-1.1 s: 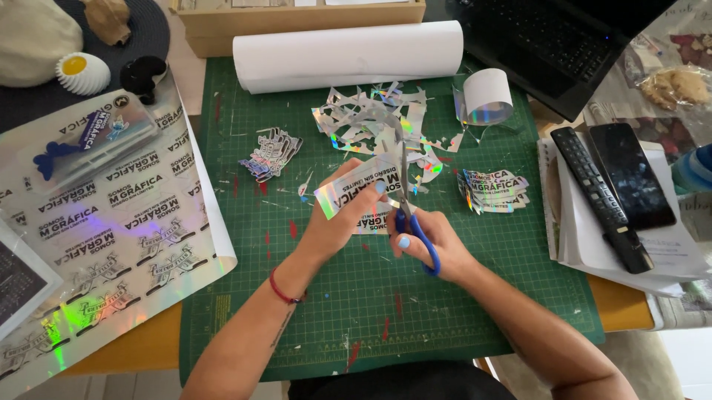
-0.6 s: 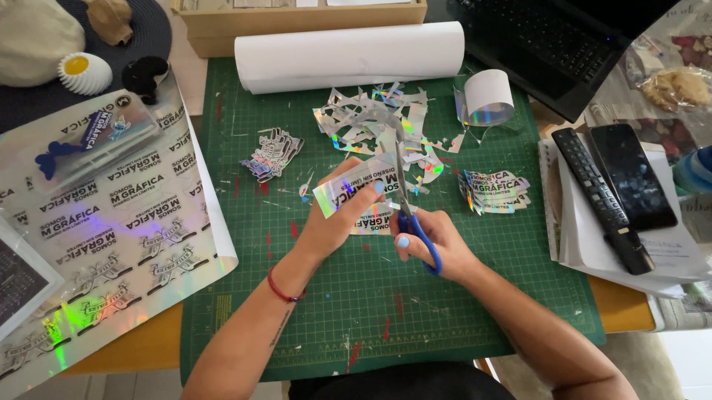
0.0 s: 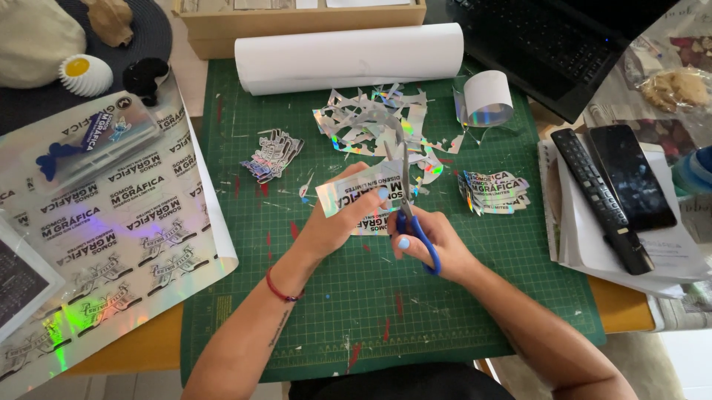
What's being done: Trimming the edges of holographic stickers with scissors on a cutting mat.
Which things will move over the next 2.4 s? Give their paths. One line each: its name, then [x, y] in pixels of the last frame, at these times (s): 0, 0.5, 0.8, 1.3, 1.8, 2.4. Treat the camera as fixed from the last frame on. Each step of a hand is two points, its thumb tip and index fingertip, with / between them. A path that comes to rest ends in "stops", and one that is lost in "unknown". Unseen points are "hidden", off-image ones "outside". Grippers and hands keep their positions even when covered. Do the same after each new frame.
left hand: [381, 193]/[384, 189] [381, 192]/[383, 189] [382, 189]/[381, 193] [373, 180]/[367, 205] [372, 185]/[369, 203] [370, 181]/[334, 213]

